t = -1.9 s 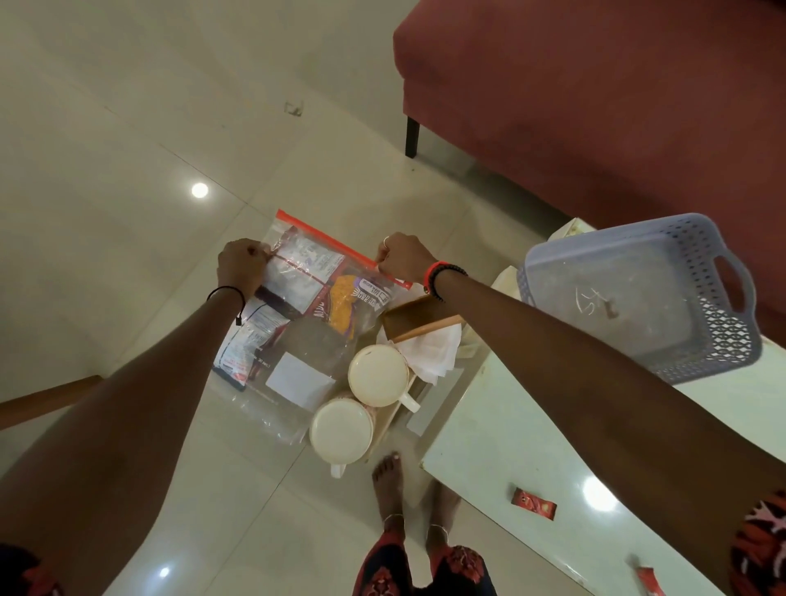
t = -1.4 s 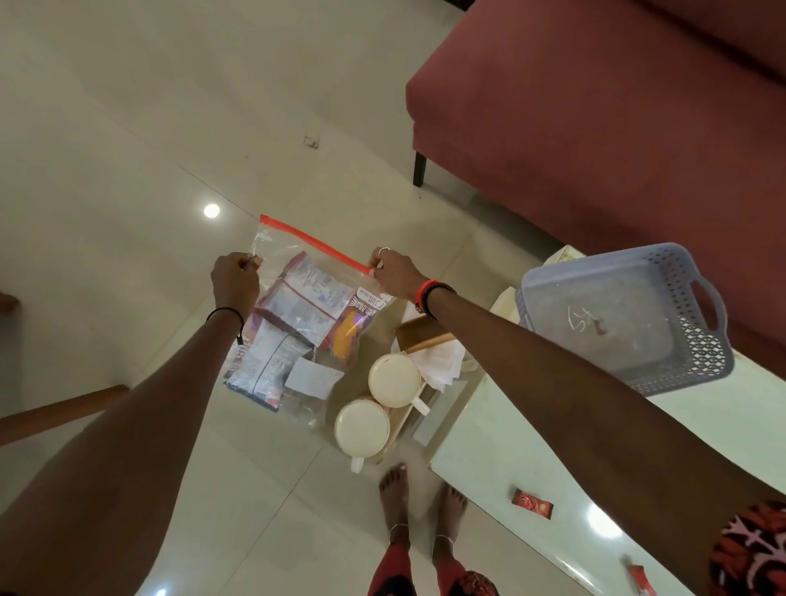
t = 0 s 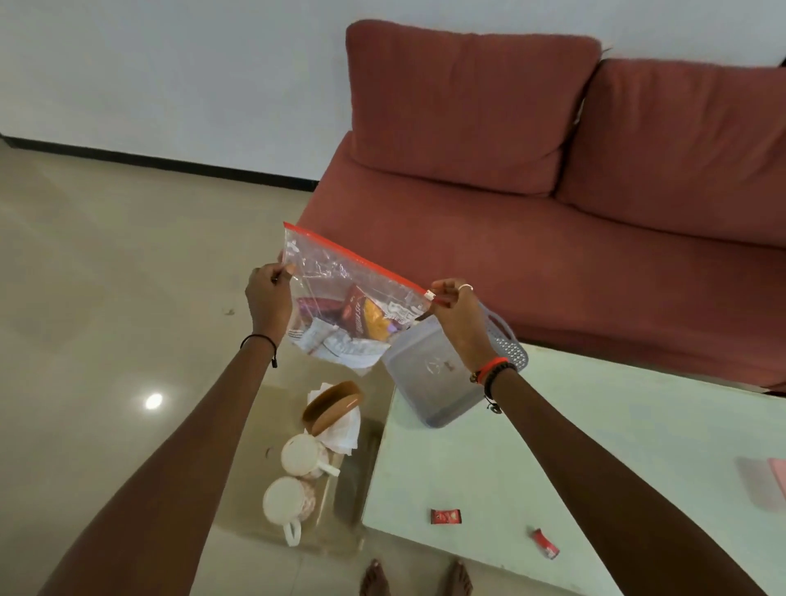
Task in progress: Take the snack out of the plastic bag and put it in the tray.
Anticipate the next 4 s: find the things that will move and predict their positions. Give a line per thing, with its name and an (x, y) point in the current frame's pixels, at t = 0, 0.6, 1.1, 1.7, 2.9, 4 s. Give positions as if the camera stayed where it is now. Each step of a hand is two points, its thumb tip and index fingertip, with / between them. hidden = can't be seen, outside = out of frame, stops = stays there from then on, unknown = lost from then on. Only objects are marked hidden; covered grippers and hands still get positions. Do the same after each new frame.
clear zip bag with red seal: (350, 301) (476, 342) (536, 361) (549, 362) (537, 403) (458, 386)
dark-edged snack packet with white back: (371, 316) (508, 344) (552, 359) (567, 356) hidden hidden
left hand: (290, 265)/(290, 272) (415, 320)/(412, 324) (522, 315)/(525, 296) (560, 320)/(547, 320) (539, 370)/(527, 375) (460, 334)/(457, 331)
right hand: (431, 302)/(434, 291) (558, 310)/(553, 302) (566, 312)/(558, 315) (616, 300)/(600, 299) (581, 330)/(569, 331) (460, 371)/(449, 367)

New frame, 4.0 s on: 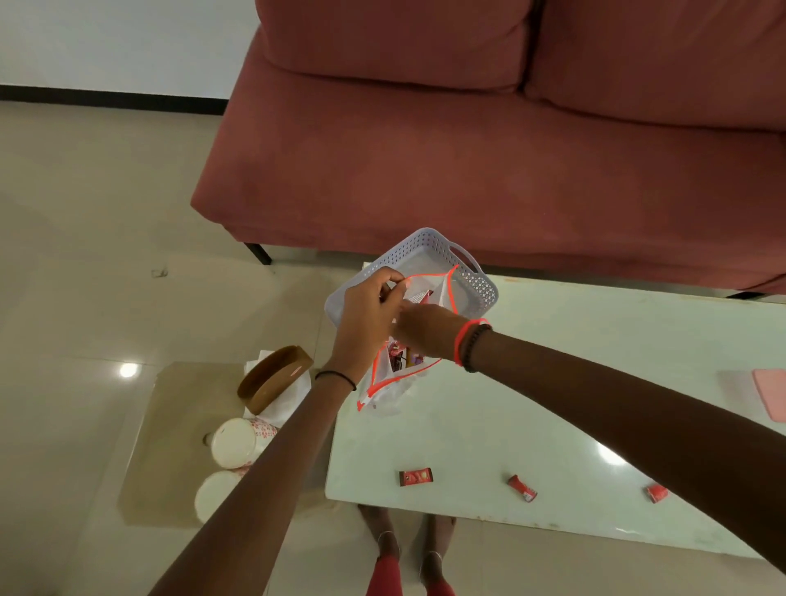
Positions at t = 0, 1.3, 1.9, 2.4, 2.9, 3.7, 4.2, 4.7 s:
clear zip bag with red seal: (405, 350) (382, 256) (380, 266) (385, 266) (394, 273) (449, 329) (447, 349) (394, 339)
red and yellow aloo bhujia packet: hidden (482, 169) (471, 280) (472, 281) (471, 282) (475, 278) stops
dark-edged snack packet with white back: hidden (392, 248) (392, 264) (396, 265) (406, 267) hidden hidden hidden
left hand: (402, 283)/(400, 278) (370, 200)/(370, 204) (366, 211)/(366, 217) (372, 213)/(370, 220) (381, 219)/(378, 224) (439, 279)/(438, 279) (435, 291)/(433, 288) (397, 261)/(394, 264)
right hand: (410, 327)/(397, 324) (507, 181)/(509, 175) (490, 276)/(489, 284) (498, 275)/(495, 277) (503, 273)/(506, 271) (424, 345)/(408, 341) unknown

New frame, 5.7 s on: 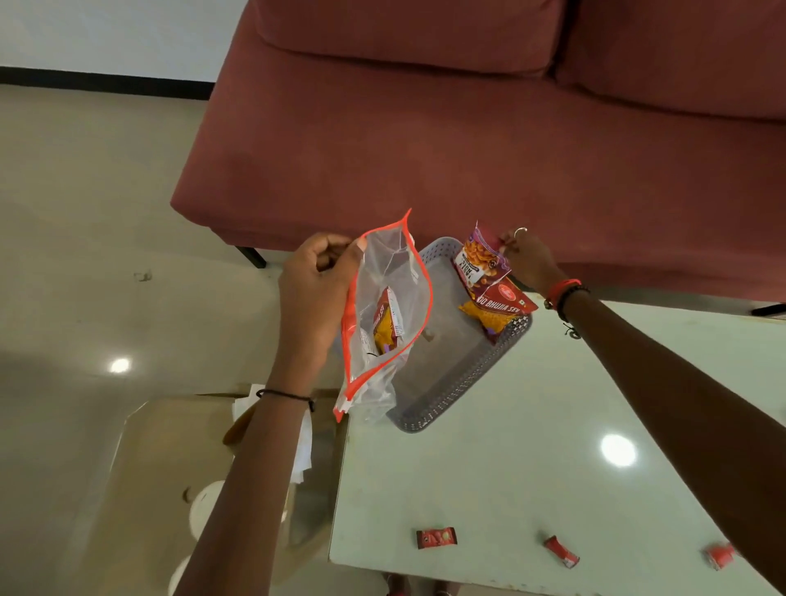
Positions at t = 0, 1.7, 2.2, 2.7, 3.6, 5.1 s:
clear zip bag with red seal: (383, 320) (422, 391) (483, 427) (450, 445) (420, 431) (389, 322)
dark-edged snack packet with white back: (387, 324) (417, 398) (434, 417) (451, 435) (479, 333) (479, 322)
red-edged snack packet with white back: hidden hidden hidden hidden (425, 425) (388, 324)
left hand: (359, 241)/(359, 251) (422, 291)/(418, 293) (475, 337)/(468, 334) (449, 348)/(442, 349) (418, 339)/(432, 355) (383, 252)/(385, 258)

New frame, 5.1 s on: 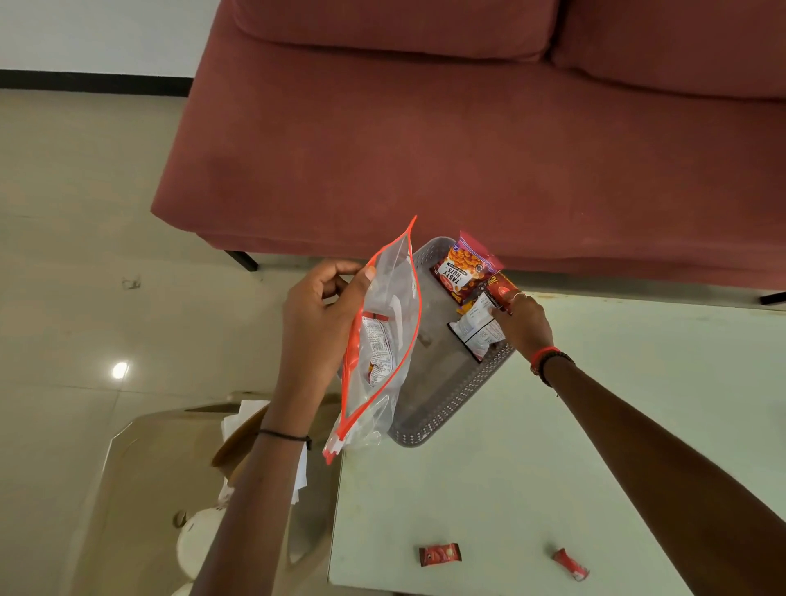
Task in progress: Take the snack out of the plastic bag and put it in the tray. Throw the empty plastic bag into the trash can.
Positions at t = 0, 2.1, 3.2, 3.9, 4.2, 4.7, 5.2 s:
clear zip bag with red seal: (378, 344) (424, 487) (325, 385) (318, 367) (336, 370) (392, 411) (591, 488)
red-edged snack packet with white back: (377, 347) (432, 442) (447, 278) stops
left hand: (369, 266)/(371, 274) (412, 373)/(413, 371) (280, 302)/(284, 309) (281, 294)/(288, 296) (300, 293)/(305, 295) (423, 344)/(429, 348) (567, 509)/(563, 472)
right hand: (495, 307)/(507, 300) (495, 428)/(459, 407) (478, 280)/(468, 274) (475, 269)/(480, 265) (488, 264)/(494, 253) (431, 374)/(435, 328) (615, 432)/(630, 385)

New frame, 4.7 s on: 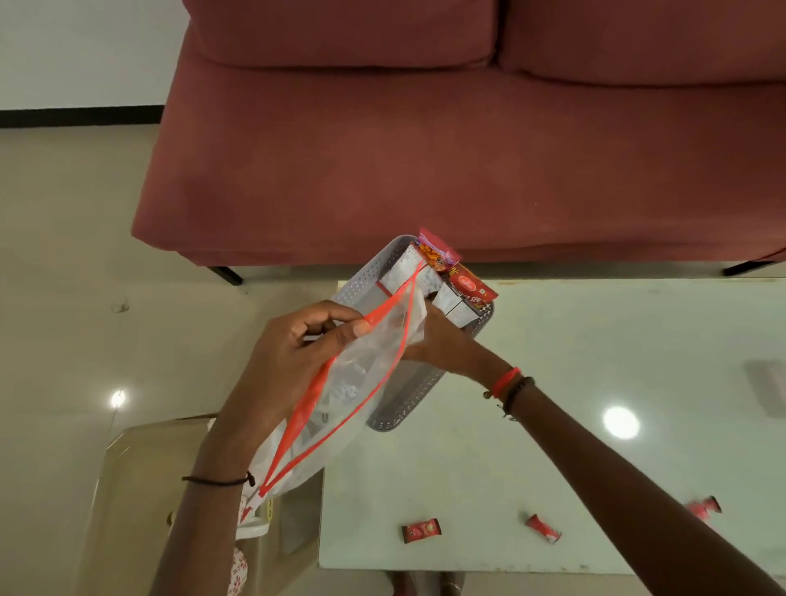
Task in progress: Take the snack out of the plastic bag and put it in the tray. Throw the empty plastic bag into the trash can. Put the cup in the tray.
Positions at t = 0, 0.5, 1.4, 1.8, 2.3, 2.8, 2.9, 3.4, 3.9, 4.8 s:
clear zip bag with red seal: (344, 387) (589, 501) outside outside outside outside outside outside outside outside
left hand: (356, 322)/(361, 325) (429, 419)/(429, 394) outside outside outside outside outside outside outside outside
right hand: (384, 355)/(388, 315) (537, 388)/(551, 347) outside outside outside outside outside outside outside outside

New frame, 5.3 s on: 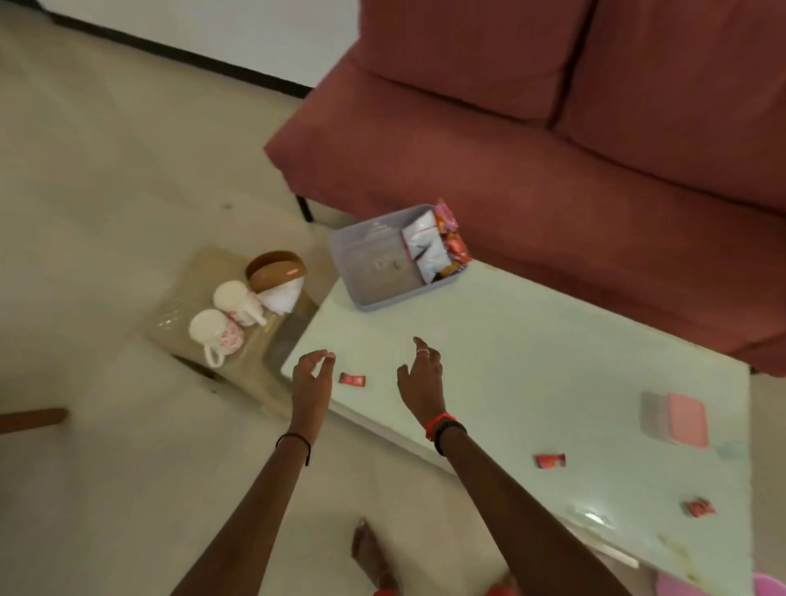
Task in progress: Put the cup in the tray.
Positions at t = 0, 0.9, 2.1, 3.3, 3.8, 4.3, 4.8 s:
white mug with red flowers: (216, 332) (219, 332) (211, 323) (383, 244) (389, 238) (394, 233) (387, 227)
white mug with red flowers: (237, 301) (237, 301) (252, 300) (399, 271) (399, 269) (404, 266) (400, 261)
left hand: (332, 357)/(330, 354) (217, 319)/(187, 314) (216, 321)/(196, 293) (383, 255)/(384, 227) (380, 253)/(394, 220) (386, 248)/(395, 221) (345, 211)/(348, 202)
right hand: (409, 369)/(416, 341) (249, 300)/(255, 277) (237, 303)/(255, 270) (383, 263)/(417, 257) (380, 268)/(413, 252) (391, 265)/(413, 253) (391, 250)/(409, 243)

